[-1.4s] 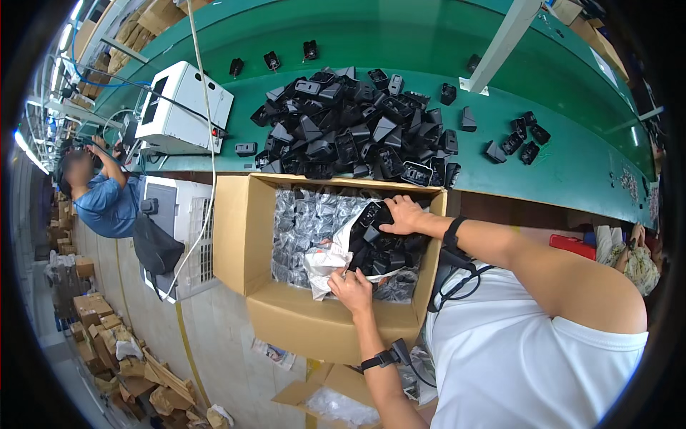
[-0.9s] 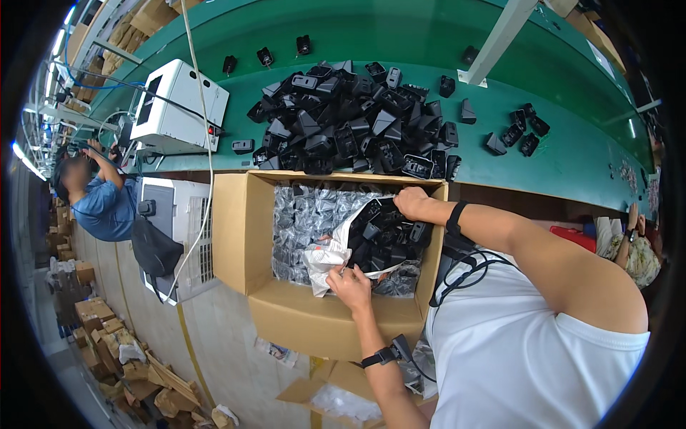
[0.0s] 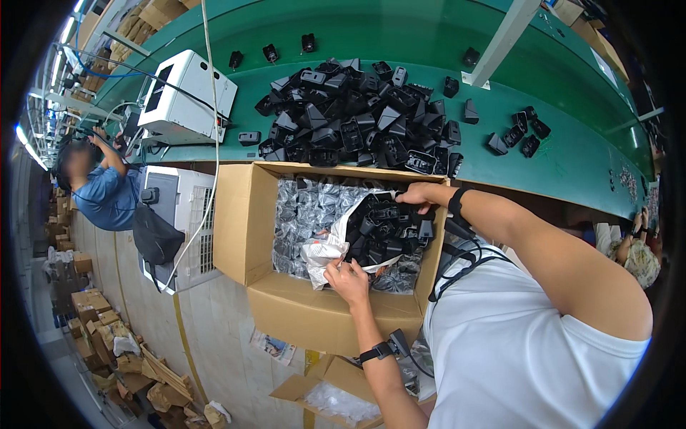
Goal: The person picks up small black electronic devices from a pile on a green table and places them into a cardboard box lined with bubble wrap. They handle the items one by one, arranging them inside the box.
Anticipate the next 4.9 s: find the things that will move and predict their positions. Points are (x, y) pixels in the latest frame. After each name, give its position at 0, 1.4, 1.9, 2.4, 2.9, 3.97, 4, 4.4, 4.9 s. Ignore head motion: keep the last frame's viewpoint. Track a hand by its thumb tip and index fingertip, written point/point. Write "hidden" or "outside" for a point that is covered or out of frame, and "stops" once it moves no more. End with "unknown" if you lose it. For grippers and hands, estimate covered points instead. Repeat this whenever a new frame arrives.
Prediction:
newspaper sheet: (326, 249) (328, 250) (327, 250) (305, 241) (314, 184) (409, 94) (410, 92) (407, 89) (403, 111)
bunch of black plastic housings: (387, 230) (386, 233) (380, 230) (377, 220) (401, 177) (450, 132) (450, 130) (463, 97) (426, 128)
left hand: (353, 263)/(349, 264) (353, 262)/(350, 266) (347, 264)/(344, 267) (326, 262)/(326, 269) (341, 204)/(345, 225) (426, 119)/(435, 124) (428, 118)/(438, 122) (441, 103)/(447, 103) (405, 123)/(361, 97)
right hand: (395, 200)/(407, 199) (413, 209)/(414, 217) (412, 210)/(411, 215) (416, 199)/(415, 204) (436, 158)/(429, 171) (482, 118)/(484, 120) (484, 118)/(486, 118) (468, 146)/(427, 86) (436, 122)/(426, 118)

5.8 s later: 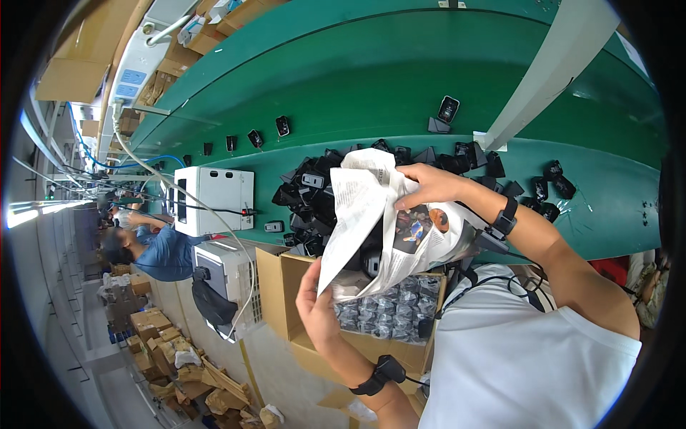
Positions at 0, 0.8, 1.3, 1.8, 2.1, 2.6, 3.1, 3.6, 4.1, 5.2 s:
newspaper sheet: (381, 223) (356, 262) (322, 285) (308, 313) (331, 323) (324, 331) (324, 331) (324, 331) (324, 331) (303, 369)
left hand: (330, 283)/(319, 260) (275, 326)/(266, 309) (248, 355)/(238, 342) (273, 376)/(266, 369) (305, 376)/(302, 372) (398, 320)/(397, 318) (469, 285)/(467, 272) (482, 266)/(481, 240) (486, 252)/(497, 230) (350, 367)/(310, 383)
right hand: (400, 209)/(385, 188) (401, 191)/(390, 182) (404, 193)/(395, 185) (422, 186)/(413, 177) (452, 186)/(447, 185) (485, 270)/(495, 265) (491, 253)/(494, 259) (509, 239)/(504, 246) (521, 240)/(515, 246) (407, 127)/(396, 111)

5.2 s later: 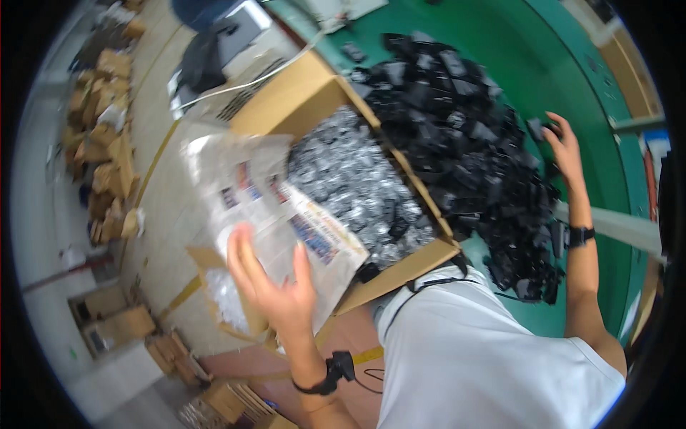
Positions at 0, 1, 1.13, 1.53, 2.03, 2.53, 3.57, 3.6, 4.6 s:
newspaper sheet: (273, 220) (277, 341) (302, 327) (312, 315) (300, 322) (306, 328) (301, 337) stops
black wedge-shaped housing: (535, 130) hidden hidden hidden hidden hidden hidden hidden (500, 98)
left hand: (319, 262)/(250, 245) (304, 356)/(293, 367) (324, 338)/(311, 343) (327, 296)/(322, 302) (311, 307)/(310, 309) (339, 318)/(346, 314) (335, 320)/(335, 317) (332, 320)/(333, 317) (304, 270)/(300, 264)
right hand: (546, 130)/(548, 114) (370, 235)/(357, 206) (344, 267)/(326, 245) (361, 270)/(350, 246) (366, 274)/(361, 249) (373, 277)/(379, 250) (393, 279)/(397, 262) (395, 277)/(399, 262) (502, 109)/(510, 92)

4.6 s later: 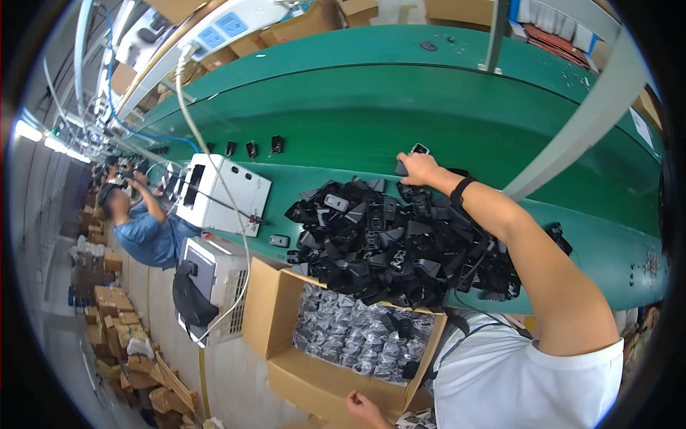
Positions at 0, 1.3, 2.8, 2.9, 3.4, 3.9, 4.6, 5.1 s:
black wedge-shaped housing: (402, 167) (419, 201) hidden hidden hidden hidden hidden hidden
black plastic housing: (411, 370) (411, 370) (406, 369) (404, 364) (405, 349) (396, 357) (456, 300) (491, 289)
black plastic housing: (405, 328) (405, 328) (406, 327) (407, 328) (408, 313) (397, 335) (486, 277) (512, 253)
left hand: (360, 394)/(355, 392) (392, 366)/(386, 362) (404, 363)/(403, 363) (403, 361)/(403, 362) (404, 343)/(403, 344) (392, 353)/(392, 351) (460, 304)/(451, 286) (494, 299)/(486, 281)
right hand: (406, 179)/(402, 158) (429, 205)/(425, 193) (419, 329)/(393, 321) (422, 331)/(395, 323) (422, 330)/(399, 314) (411, 343)/(387, 328) (500, 296)/(486, 262) (522, 273)/(515, 236)

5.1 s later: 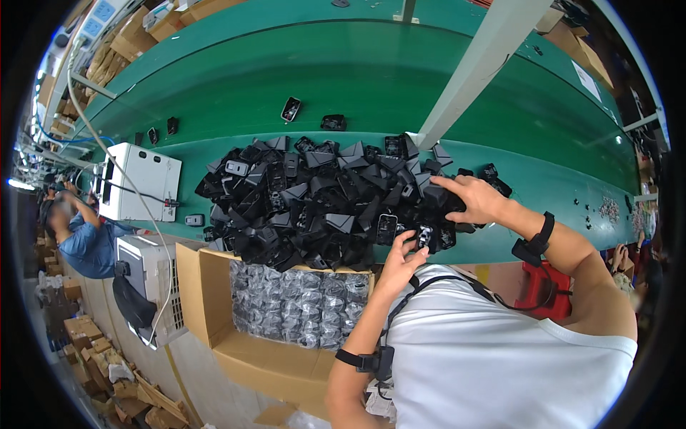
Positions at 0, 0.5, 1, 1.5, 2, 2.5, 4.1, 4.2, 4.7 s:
black plastic housing: (436, 196) (449, 187) (443, 187) hidden hidden hidden hidden hidden hidden
black plastic housing: hidden hidden hidden hidden (360, 311) (353, 332) (321, 337) stops
bunch of clear plastic bags: hidden hidden hidden hidden (360, 309) (353, 328) (344, 335) (343, 339) (348, 354)
left hand: (425, 250)/(414, 232) (428, 228)/(414, 221) (396, 266)/(390, 249) (367, 334)/(360, 337) (357, 329)/(356, 329) (334, 328)/(349, 323) (347, 337)/(345, 340) (341, 341)/(337, 339) (344, 344)/(340, 344)
right hand: (452, 218)/(435, 178) (459, 202)/(451, 173) (457, 185)/(453, 165) (361, 301)/(354, 295) (364, 299)/(364, 297) (350, 326)/(353, 323) (348, 328)/(347, 329) (349, 298)/(346, 296) (357, 271)/(360, 268)

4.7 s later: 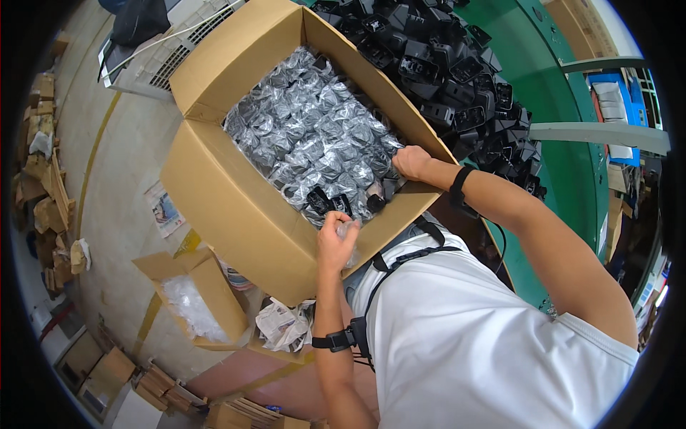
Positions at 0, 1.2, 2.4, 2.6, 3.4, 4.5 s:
bunch of clear plastic bags: (348, 238) (369, 273) (338, 260) (308, 279) (373, 310) (370, 282)
left hand: (356, 223)/(346, 220) (361, 266)/(361, 261) (327, 249)/(334, 236) (303, 275)/(296, 271) (357, 293)/(370, 299) (366, 279)/(368, 278)
right hand: (401, 167)/(403, 168) (371, 213)/(369, 200) (355, 264)/(346, 260) (324, 223)/(316, 223) (355, 226)/(355, 221) (327, 229)/(328, 223)

